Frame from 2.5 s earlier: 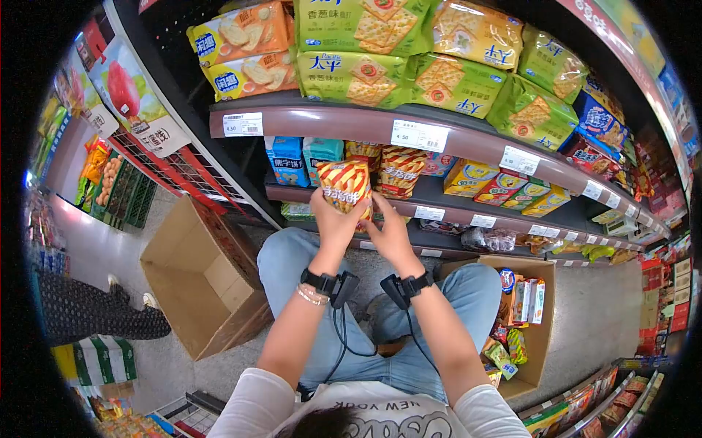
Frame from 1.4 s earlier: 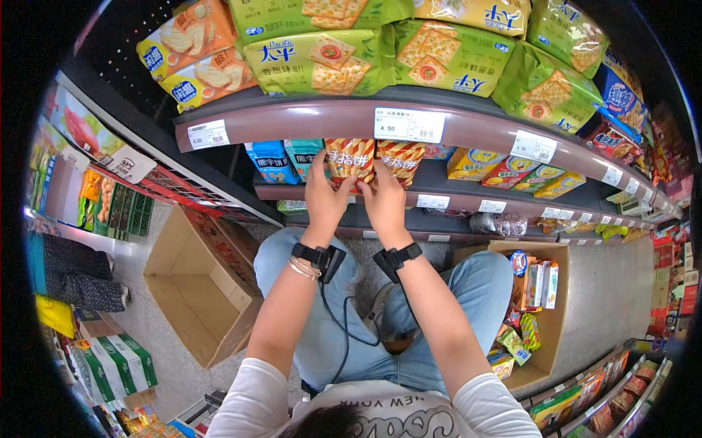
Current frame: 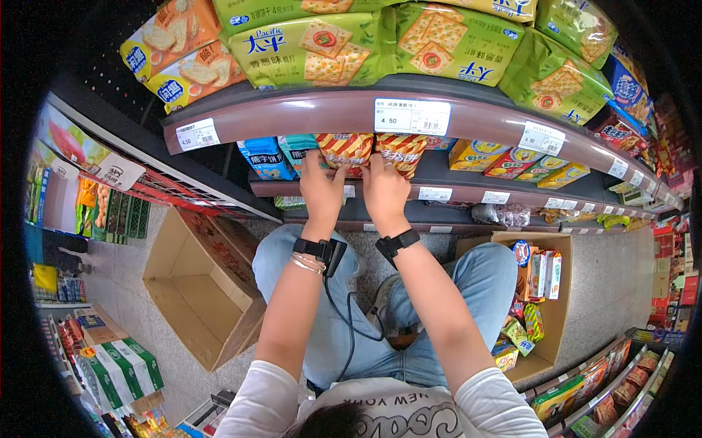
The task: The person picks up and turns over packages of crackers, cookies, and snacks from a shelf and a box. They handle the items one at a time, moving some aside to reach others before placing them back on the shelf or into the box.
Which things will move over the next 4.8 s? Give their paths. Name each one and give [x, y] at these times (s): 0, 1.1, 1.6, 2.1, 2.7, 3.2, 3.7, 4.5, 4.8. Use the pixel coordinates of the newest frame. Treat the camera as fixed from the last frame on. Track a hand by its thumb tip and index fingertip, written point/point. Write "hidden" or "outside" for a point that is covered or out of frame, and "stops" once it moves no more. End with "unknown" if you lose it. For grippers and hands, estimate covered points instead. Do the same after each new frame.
left hand: [346, 167]/[325, 153] [344, 161]/[326, 164] [347, 163]/[329, 166] [347, 164]/[332, 168] [347, 164]/[332, 167] [349, 165]/[332, 167] [349, 165]/[330, 166] [355, 171]/[339, 180] [424, 179]/[414, 182]
right hand: [365, 167]/[375, 166] [365, 183]/[373, 168] [364, 194]/[377, 164] [365, 197]/[378, 164] [363, 202]/[379, 165] [362, 210]/[380, 172] [363, 209]/[379, 173] [378, 205]/[382, 190] [444, 197]/[446, 188]

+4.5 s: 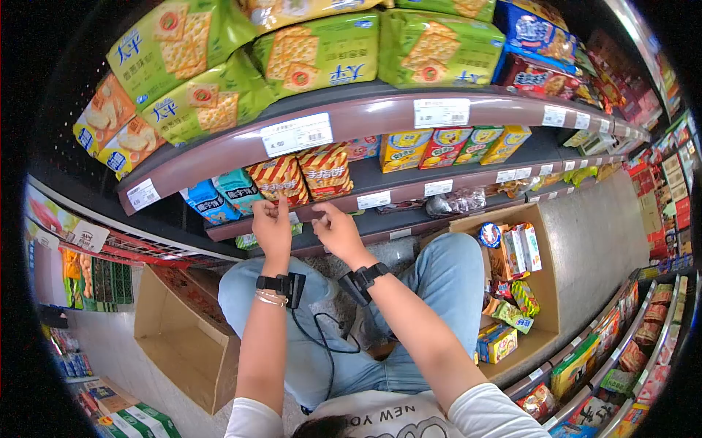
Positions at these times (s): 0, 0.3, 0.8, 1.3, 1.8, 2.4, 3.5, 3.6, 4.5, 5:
yellow mushroom biscuit box: [499, 342] [499, 342] [499, 342] [499, 342] [509, 337] [507, 337] [473, 268] [450, 269] [379, 241] [382, 250]
left hand: [284, 197]/[274, 209] [346, 188]/[339, 193] [527, 230]/[520, 232] [532, 300]/[524, 299] [523, 304]/[516, 302] [518, 300]/[512, 299] [468, 241]/[468, 240] [441, 242]/[444, 238] [351, 225]/[369, 215] [359, 234]/[382, 230]
right hand: [315, 224]/[316, 209] [368, 200]/[369, 190] [558, 235]/[556, 230] [529, 317]/[535, 321] [508, 332]/[516, 345] [502, 334]/[515, 347] [508, 278]/[502, 268] [484, 280]/[480, 269] [385, 281]/[400, 247] [399, 270]/[402, 248]

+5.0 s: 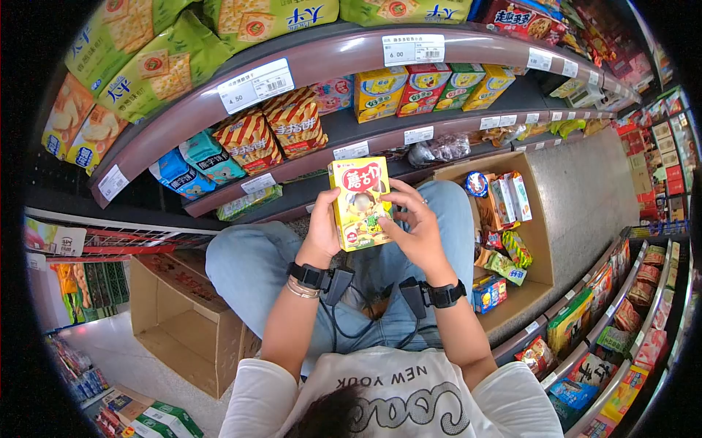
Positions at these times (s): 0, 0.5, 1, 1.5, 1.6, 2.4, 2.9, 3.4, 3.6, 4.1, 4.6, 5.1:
yellow mushroom biscuit box: [362, 203] [357, 184] [356, 129] [344, 111] [344, 110] [340, 107] [339, 108] [335, 105] stops
left hand: [335, 187]/[360, 180] [344, 175]/[337, 151] [356, 154]/[327, 125] [348, 153]/[317, 117] [349, 154]/[319, 117] [347, 154]/[318, 118] [350, 161]/[328, 129] [350, 152]/[322, 123] [349, 153]/[322, 121] [344, 145]/[340, 134] [489, 167]/[488, 161] [529, 259]/[528, 256]
right hand: [381, 222]/[382, 198] [350, 224]/[355, 186] [367, 142]/[382, 112] [354, 123]/[369, 103] [353, 120]/[370, 101] [350, 120]/[366, 100] [351, 129]/[365, 116] [348, 134]/[348, 122] [350, 135]/[346, 121] [359, 138]/[361, 129] [520, 185]/[518, 179] [561, 278]/[559, 275]

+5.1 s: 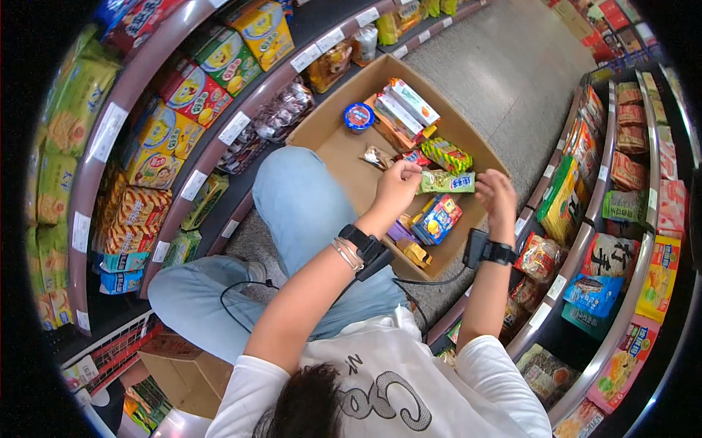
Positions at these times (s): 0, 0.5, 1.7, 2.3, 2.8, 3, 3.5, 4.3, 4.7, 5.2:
blue and red cartoon snack box: [437, 219] [434, 219] [435, 212] [367, 180] [250, 204] [221, 220] [213, 218] [215, 233] [202, 236] [204, 228]
left hand: [420, 175]/[419, 171] [413, 195]/[412, 192] [406, 193]/[400, 189] [325, 159]/[333, 153] [202, 200]/[224, 186] [189, 217]/[210, 204] [190, 231]/[187, 210] [193, 229]/[185, 213] [179, 232]/[202, 216] [201, 239]/[199, 219]
right hand: [491, 174]/[488, 171] [434, 212]/[453, 194] [450, 200]/[449, 193] [418, 172]/[405, 162] [276, 183]/[279, 174] [236, 222]/[228, 195] [220, 220]/[238, 173] [220, 245]/[223, 224] [208, 264]/[203, 225] [214, 242]/[212, 199]

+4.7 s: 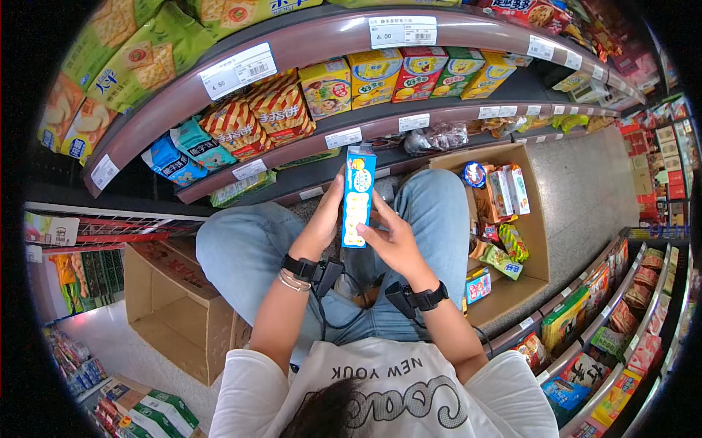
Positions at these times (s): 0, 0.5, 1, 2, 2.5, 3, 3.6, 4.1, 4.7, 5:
blue and red cartoon snack box: [358, 197] [370, 192] [380, 166] [381, 81] [380, 83] stops
left hand: [334, 175]/[362, 177] [362, 200]/[362, 179] [380, 180]/[361, 153] [366, 99]/[353, 87] [369, 108]/[352, 92] [392, 130]/[382, 120] [500, 257]/[499, 253] [500, 259]/[498, 256] [499, 254]/[496, 253] [506, 242]/[504, 242]
right hand: [360, 229]/[372, 189] [382, 214]/[403, 175] [396, 189]/[409, 157] [394, 98]/[407, 80] [391, 102]/[406, 85] [423, 135]/[431, 127] [506, 265]/[511, 263] [477, 282]/[481, 292] [475, 277]/[478, 295] [488, 279]/[501, 292]

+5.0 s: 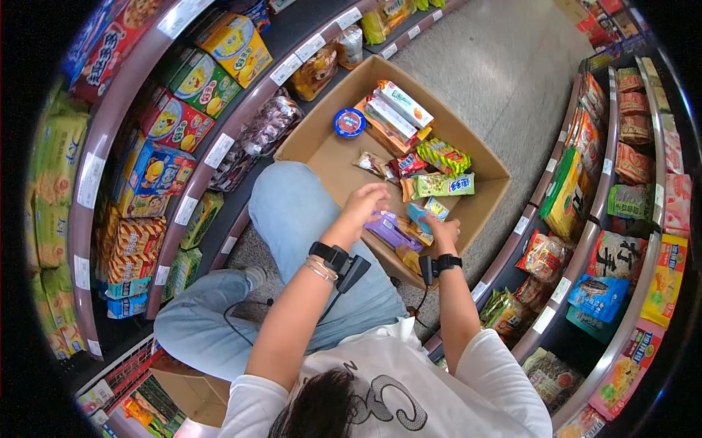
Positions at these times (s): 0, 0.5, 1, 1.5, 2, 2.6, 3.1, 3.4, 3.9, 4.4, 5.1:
turquoise mushroom biscuit box: [422, 218] [298, 205] [186, 267] [182, 255] [185, 264] [180, 261] [188, 267] [170, 259] [157, 257] [134, 227] [135, 217]
left hand: [383, 189]/[387, 187] [244, 183]/[261, 167] [193, 267]/[198, 245] [178, 265]/[183, 255] [178, 262]/[188, 246] [182, 264]/[185, 246] [170, 263]/[178, 245] [177, 267]/[164, 243] [160, 259]/[159, 246] [143, 238]/[130, 231] [144, 230]/[128, 226]
right hand: [424, 220]/[453, 222] [337, 237]/[354, 159] [190, 282]/[167, 207] [194, 255]/[196, 234] [191, 281]/[185, 246] [203, 275]/[187, 243] [204, 274]/[201, 245] [194, 274]/[189, 251] [187, 277]/[164, 254] [170, 257]/[145, 226] [169, 245]/[146, 215]

